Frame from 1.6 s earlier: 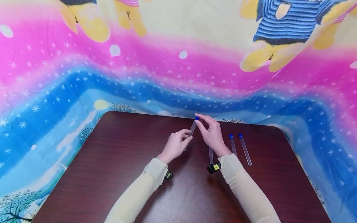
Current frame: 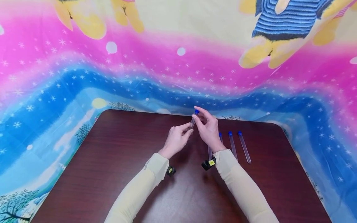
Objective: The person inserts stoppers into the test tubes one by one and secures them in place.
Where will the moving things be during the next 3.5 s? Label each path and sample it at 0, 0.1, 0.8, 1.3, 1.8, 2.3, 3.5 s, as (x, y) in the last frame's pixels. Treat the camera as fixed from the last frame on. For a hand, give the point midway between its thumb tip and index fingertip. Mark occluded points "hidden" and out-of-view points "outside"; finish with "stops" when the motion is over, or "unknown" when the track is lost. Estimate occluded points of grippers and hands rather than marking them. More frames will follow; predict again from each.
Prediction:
clear test tube with blue stopper: (191, 127) (191, 127) (189, 131) (190, 130) (188, 133) (189, 137) (190, 146)
left hand: (196, 128) (196, 128) (193, 131) (192, 132) (191, 135) (192, 137) (193, 144)
right hand: (196, 112) (196, 111) (195, 115) (199, 120) (207, 122) (211, 123) (217, 123)

